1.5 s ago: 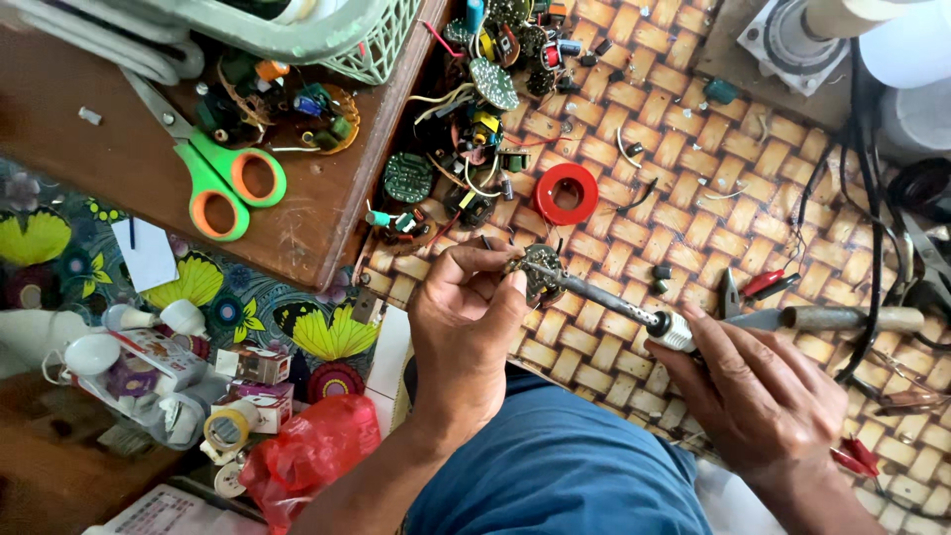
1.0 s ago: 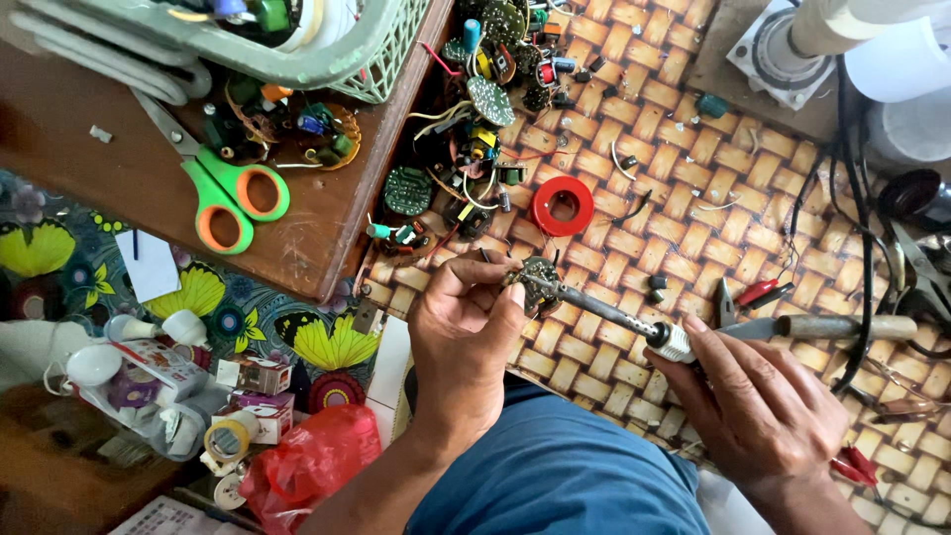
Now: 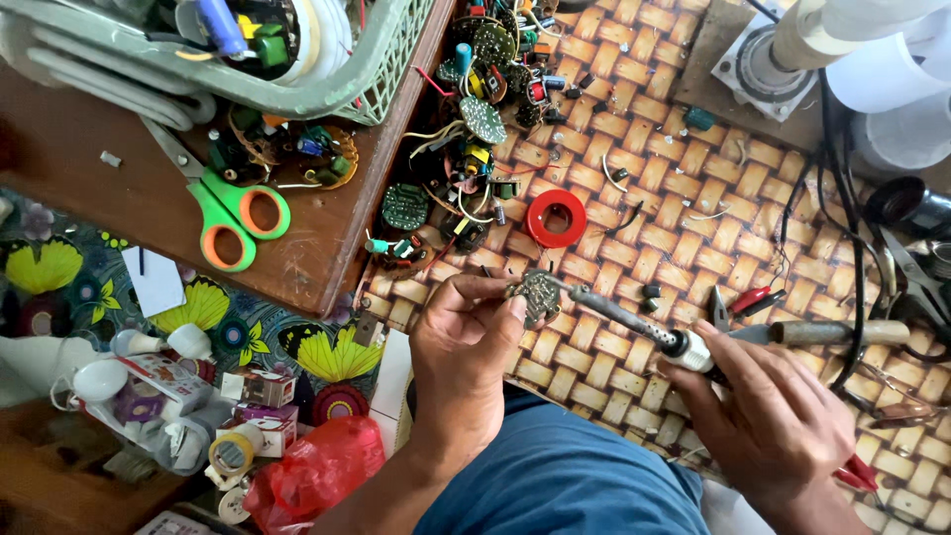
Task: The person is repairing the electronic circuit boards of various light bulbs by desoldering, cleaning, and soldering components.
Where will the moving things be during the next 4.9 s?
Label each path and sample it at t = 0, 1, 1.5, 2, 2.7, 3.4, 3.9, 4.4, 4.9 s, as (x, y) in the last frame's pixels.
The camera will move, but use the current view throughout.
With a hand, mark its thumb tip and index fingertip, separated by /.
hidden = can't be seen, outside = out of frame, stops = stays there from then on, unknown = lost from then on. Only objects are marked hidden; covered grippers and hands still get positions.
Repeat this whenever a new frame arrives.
small round circuit board: (538, 297) (577, 290) (567, 294) (570, 296) (553, 289) stops
soldering iron: (679, 346) (586, 310) (601, 309) (600, 308) (698, 346) (679, 345) (672, 344) stops
left hand: (519, 304)/(505, 289) (556, 311)/(542, 295) (568, 318)/(546, 301) (566, 317)/(545, 306) (536, 301)/(518, 287) stops
right hand: (664, 357)/(705, 331) (564, 342)/(582, 354) (575, 339)/(572, 338) (572, 336)/(572, 344) (683, 361)/(710, 322) (662, 356)/(689, 323) (660, 353)/(684, 325) stops

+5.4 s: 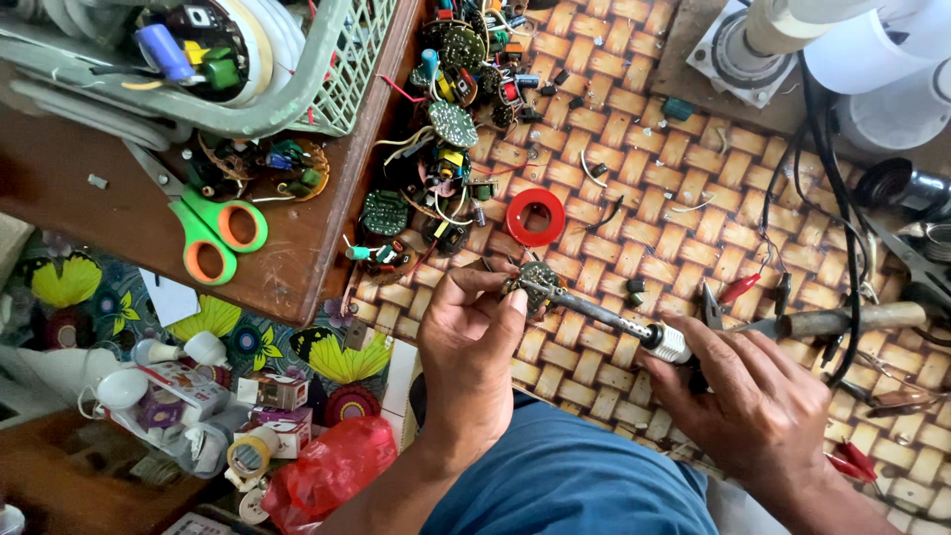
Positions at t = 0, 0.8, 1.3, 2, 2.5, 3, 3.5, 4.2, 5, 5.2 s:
soldering iron: (657, 339) (657, 339) (658, 339) (661, 340) (661, 340) (667, 339) (665, 340) (660, 339) (672, 328) (584, 317)
left hand: (519, 299)/(502, 283) (520, 298)/(502, 283) (521, 300)/(502, 284) (522, 300)/(505, 284) (522, 301)/(503, 285) (522, 300)/(502, 286) (518, 302)/(499, 285) (521, 302)/(504, 285) (538, 310)/(518, 292) (537, 308)/(517, 295)
right hand: (645, 350)/(670, 316) (645, 349)/(672, 318) (646, 351)/(670, 316) (646, 349)/(674, 320) (649, 350)/(673, 318) (658, 349)/(680, 321) (652, 351)/(677, 320) (651, 351)/(676, 325) (638, 356)/(653, 351) (562, 346)/(583, 339)

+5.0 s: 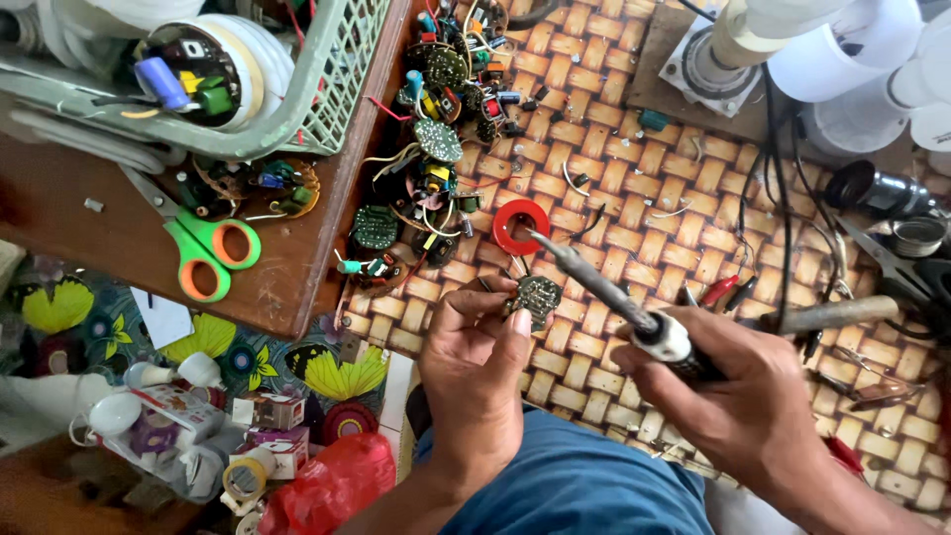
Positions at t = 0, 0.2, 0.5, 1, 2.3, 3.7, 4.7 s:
soldering iron: (652, 328) (567, 321) (557, 303) (568, 292) (567, 297) (679, 342) (671, 342)
right hand: (620, 357)/(635, 352) (547, 350)/(567, 343) (539, 330)/(555, 338) (538, 333)/(543, 319) (539, 335)/(540, 312) (665, 356)/(693, 320) (657, 354)/(687, 326)

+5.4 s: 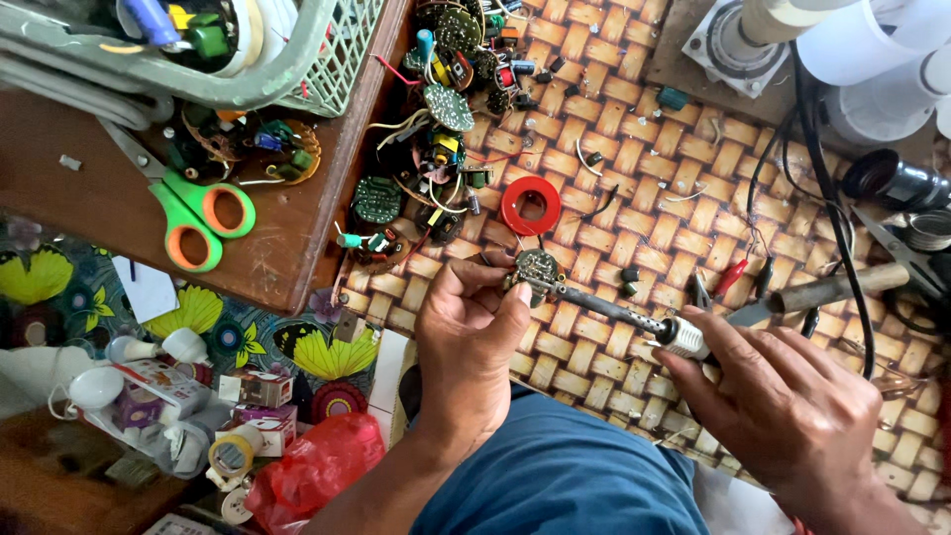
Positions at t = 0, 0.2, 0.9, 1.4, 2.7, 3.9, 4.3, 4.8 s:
soldering iron: (672, 333) (672, 334) (677, 334) (681, 336) (680, 334) (683, 334) (686, 334) (690, 328)
left hand: (526, 293)/(500, 280) (526, 294)/(500, 280) (527, 299)/(504, 280) (527, 297)/(504, 279) (525, 301)/(508, 277) (512, 290)/(508, 273) (512, 291)/(509, 273) (506, 285)/(507, 273)
right hand: (659, 351)/(690, 312) (656, 348)/(689, 315) (662, 350)/(697, 317) (666, 350)/(698, 315) (665, 352)/(698, 311) (666, 349)/(705, 312) (669, 347)/(707, 313) (685, 339)/(704, 306)

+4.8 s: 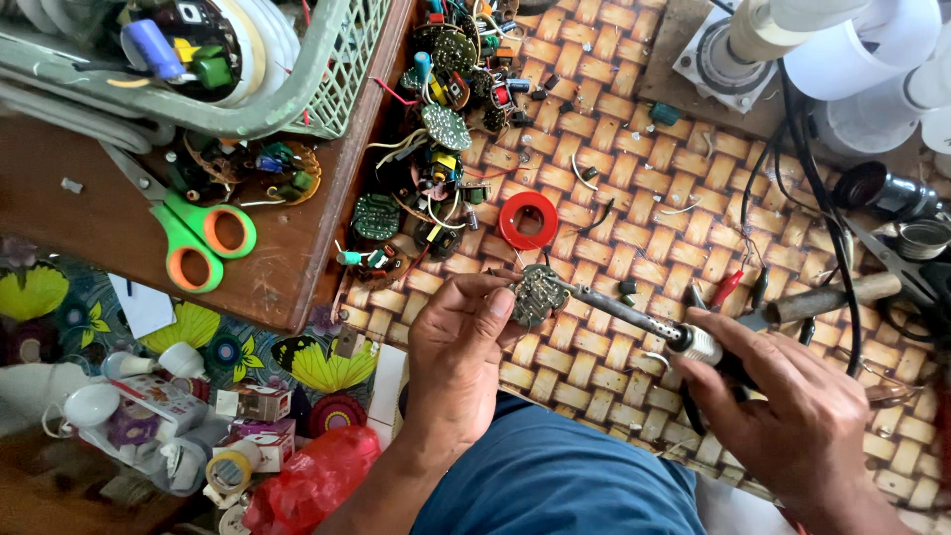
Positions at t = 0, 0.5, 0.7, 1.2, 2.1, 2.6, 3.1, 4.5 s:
soldering iron: (687, 339) (695, 331) (700, 328) (696, 327) (698, 322) (699, 322) (696, 317) (695, 312)
left hand: (503, 299)/(504, 287) (533, 324)/(516, 278) (525, 312)/(521, 271) (525, 301)/(520, 265) (532, 295)/(523, 258) (535, 295)/(530, 260) (540, 292)/(539, 260) (544, 285)/(542, 259)
right hand: (682, 350)/(699, 318) (696, 354)/(709, 316) (703, 350)/(714, 310) (689, 343)/(702, 308) (691, 339)/(707, 306) (689, 340)/(708, 302) (686, 334)/(706, 297) (680, 328)/(708, 295)

